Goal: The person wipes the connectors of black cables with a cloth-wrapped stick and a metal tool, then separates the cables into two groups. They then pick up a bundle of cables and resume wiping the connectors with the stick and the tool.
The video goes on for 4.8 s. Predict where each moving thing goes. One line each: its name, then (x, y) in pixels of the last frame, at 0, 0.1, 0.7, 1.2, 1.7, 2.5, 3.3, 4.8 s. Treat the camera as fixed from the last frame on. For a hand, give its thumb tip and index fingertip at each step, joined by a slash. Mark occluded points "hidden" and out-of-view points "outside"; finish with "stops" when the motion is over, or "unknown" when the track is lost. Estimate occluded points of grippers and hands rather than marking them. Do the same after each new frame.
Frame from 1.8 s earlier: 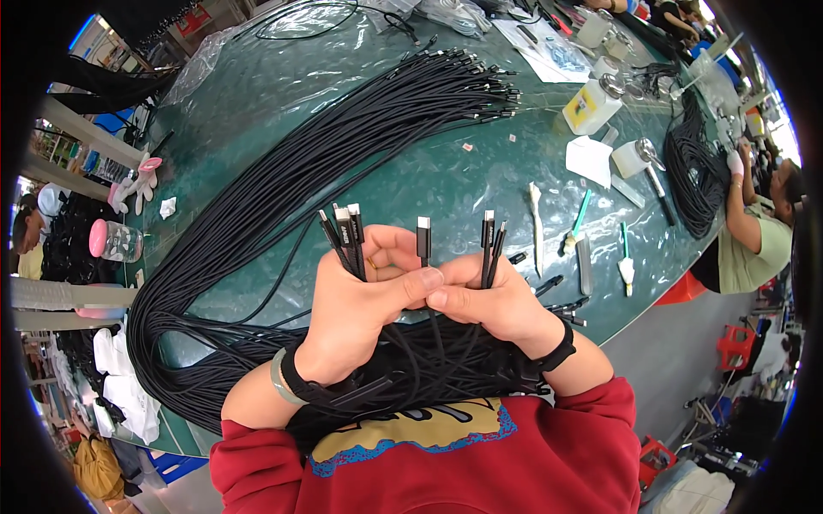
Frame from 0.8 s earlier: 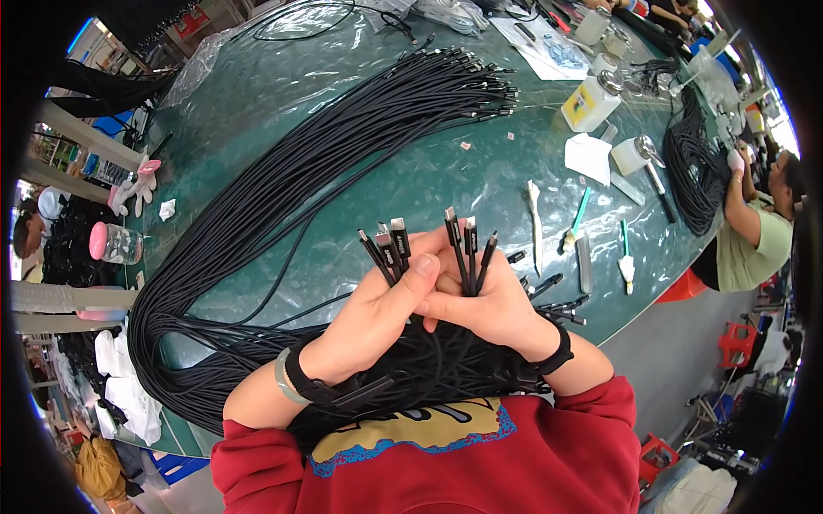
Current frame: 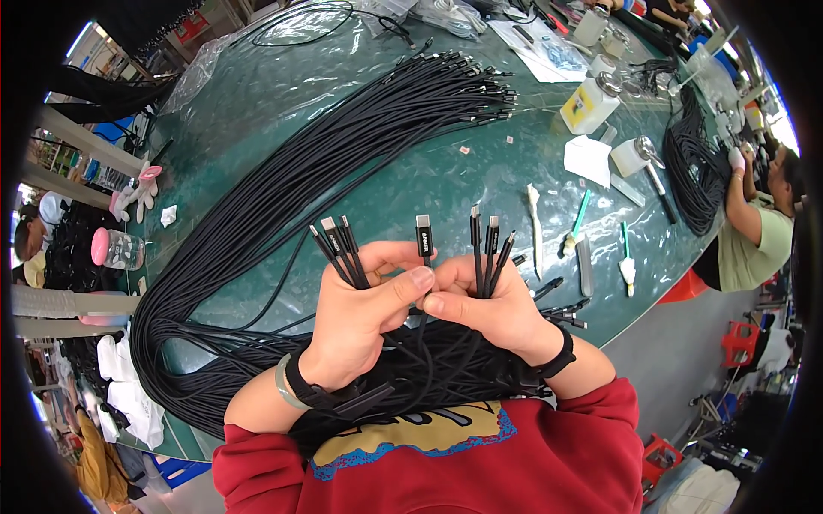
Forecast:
bunch of black USB cables: (348, 260) (350, 260) (355, 265) (354, 263) (394, 260) (337, 255) (444, 291) (409, 272)
left hand: (420, 276)/(424, 252) (421, 277)/(427, 255) (427, 283)/(428, 255) (423, 272)/(427, 265) (417, 252)/(449, 236) (413, 266)/(415, 253) (439, 329)/(450, 323) (447, 317)/(448, 278)
right hand: (429, 304)/(426, 303) (427, 307)/(423, 306) (421, 316)/(452, 314) (419, 320)/(447, 310) (421, 295)/(422, 290) (429, 294)/(425, 299) (447, 251)/(456, 271) (494, 282)/(502, 253)

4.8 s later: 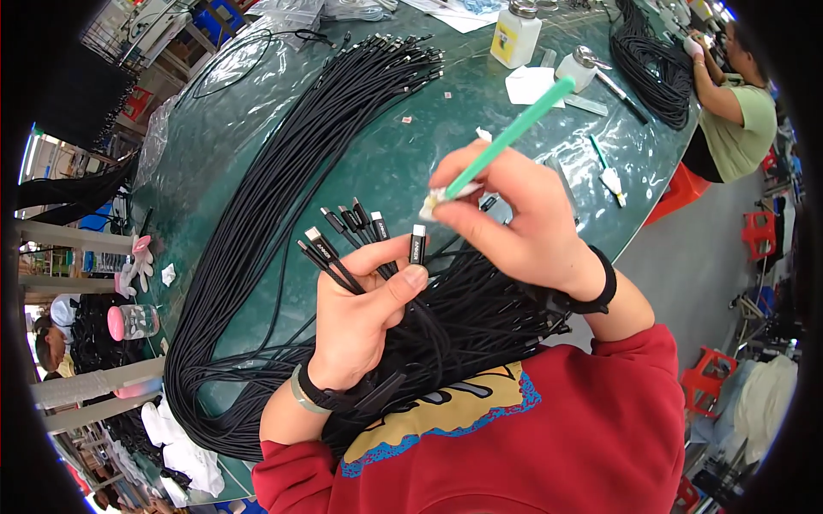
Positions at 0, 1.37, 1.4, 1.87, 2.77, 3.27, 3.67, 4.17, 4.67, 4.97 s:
green cloth-wrapped stick: (496, 146) (496, 146) (499, 147) (626, 43) (599, 35) (600, 36) (625, 34) (515, 187) (505, 182) (493, 174)
left hand: (417, 275)/(410, 239) (415, 269)/(417, 239) (416, 271)/(418, 241) (399, 255)/(406, 235) (394, 250)/(403, 231) (396, 250)/(405, 230) (402, 263)/(408, 239) (409, 280)/(406, 248) stops
right hand: (443, 225)/(435, 192) (448, 208)/(447, 185) (451, 203)/(452, 180) (611, 52)/(614, 49) (591, 46)/(594, 42) (591, 48)/(593, 42) (600, 36)/(595, 34) (452, 252)/(453, 221) (440, 240)/(438, 216) (441, 232)/(442, 208)

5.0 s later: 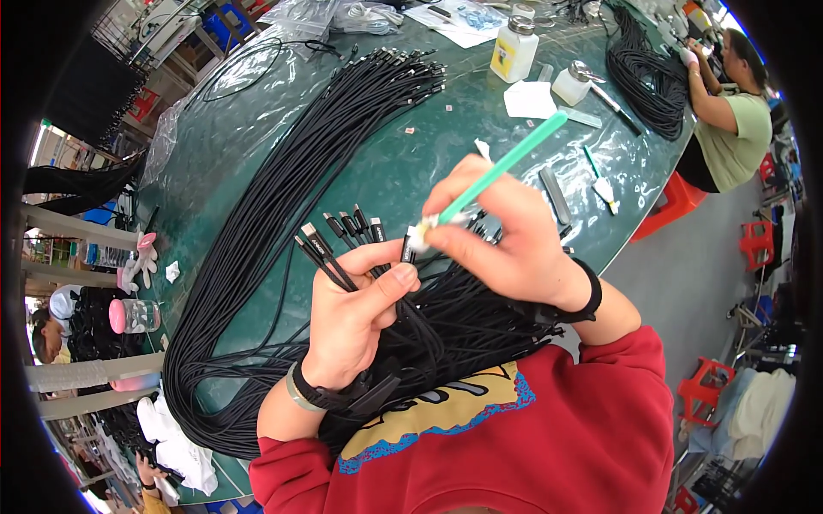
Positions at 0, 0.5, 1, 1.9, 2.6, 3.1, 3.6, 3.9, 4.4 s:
green cloth-wrapped stick: (486, 179) (498, 164) (494, 173) (490, 174) (500, 179) (487, 206) (487, 215) (494, 203) (498, 181)

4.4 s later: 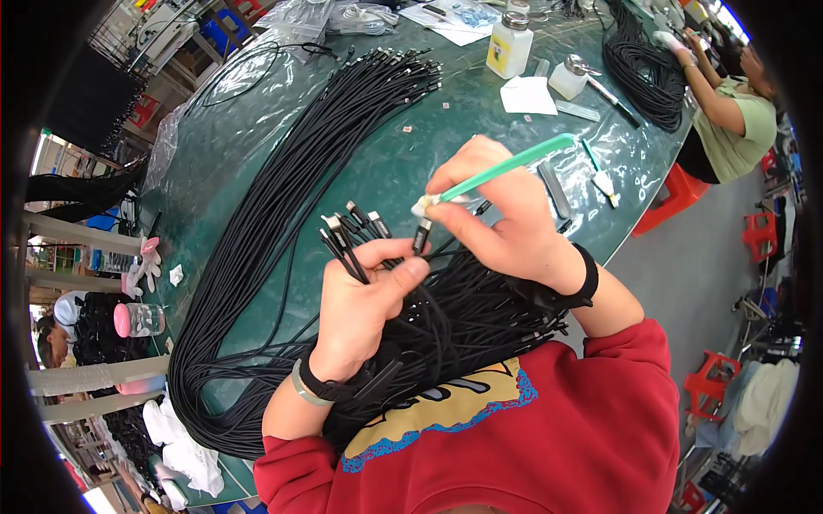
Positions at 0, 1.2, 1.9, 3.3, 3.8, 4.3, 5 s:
green cloth-wrapped stick: (492, 173) (477, 210) (485, 203) (489, 180) (420, 190) (479, 159) (486, 172)
left hand: (417, 265)/(423, 250) (397, 248)/(424, 255) (413, 262)/(415, 260) (415, 263)/(412, 260) (412, 258)/(410, 257) (409, 253)/(420, 255) (412, 269)/(431, 273)
right hand: (439, 209)/(441, 192) (439, 217)/(438, 203) (438, 238)/(435, 219) (433, 236)/(427, 225) (417, 230)/(405, 214) (435, 210)/(432, 192) (490, 172)/(487, 160)

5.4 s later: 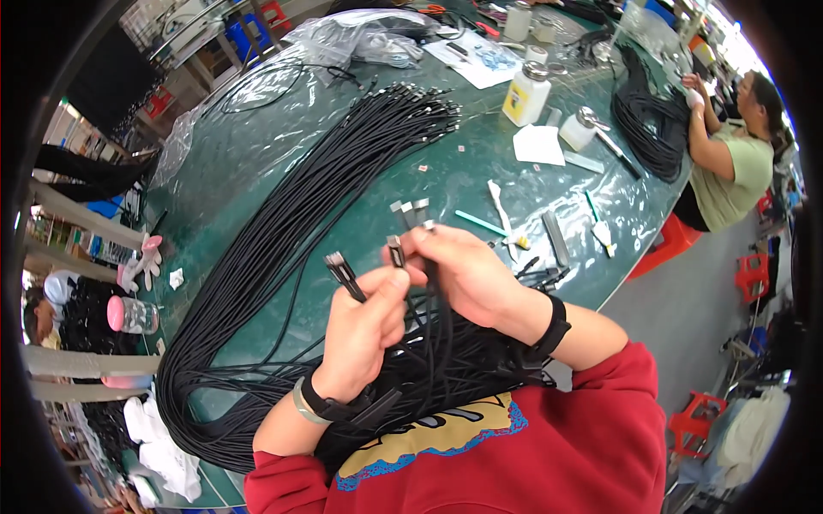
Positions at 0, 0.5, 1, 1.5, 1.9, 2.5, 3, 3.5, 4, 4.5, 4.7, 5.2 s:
bunch of black USB cables: (409, 257) (399, 259) (431, 253) (442, 250) (446, 256) (448, 247) (421, 280) (393, 265) (396, 269) stops
green cloth-wrapped stick: (492, 229) (492, 229) (492, 229) (492, 229) (492, 229) (492, 229) (492, 229) (503, 225) (469, 217) (455, 218) stops
left hand: (402, 278)/(423, 286) (394, 263)/(412, 252) (394, 255)/(407, 234) (386, 260)/(388, 242) (404, 272)/(390, 249) (403, 278)/(402, 279) (445, 325)/(444, 326) (436, 297)/(439, 283) (443, 312)/(441, 284) unknown
right hand: (412, 233)/(389, 242) (417, 269)/(406, 273) (403, 284)/(401, 281) (408, 288)/(410, 291) (415, 290)/(403, 296) (419, 265)/(403, 280) (413, 248)/(414, 270) (523, 235)/(520, 225) (459, 248)/(449, 240) (446, 254)/(440, 247) stops

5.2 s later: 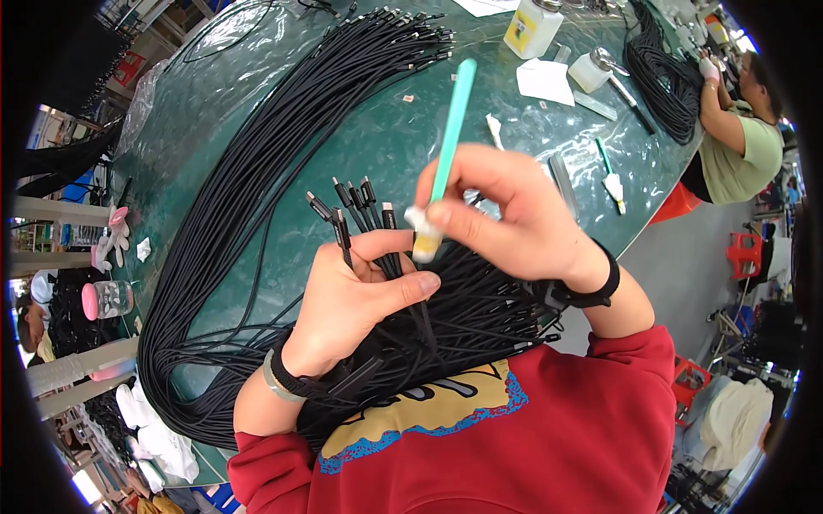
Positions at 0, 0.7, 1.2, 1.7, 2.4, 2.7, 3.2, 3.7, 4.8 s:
green cloth-wrapped stick: (445, 163) (456, 145) (443, 167) (469, 143) (453, 168) (459, 150) (447, 148) (510, 139) (471, 138)
left hand: (430, 283)/(424, 246) (430, 282)/(426, 246) (422, 269)/(431, 244) (421, 271)/(434, 247) (421, 268)/(425, 248) (420, 270)/(426, 243) (426, 275)/(423, 249) (410, 248)/(412, 238) (399, 245)/(418, 259)
right hand: (436, 202)/(428, 196) (433, 218)/(424, 209) (437, 209)/(428, 200) (446, 196)/(440, 188) (438, 208)/(433, 198) (445, 203)/(435, 190) (427, 213)/(419, 207) (491, 172)/(478, 166) (441, 205)/(439, 194)

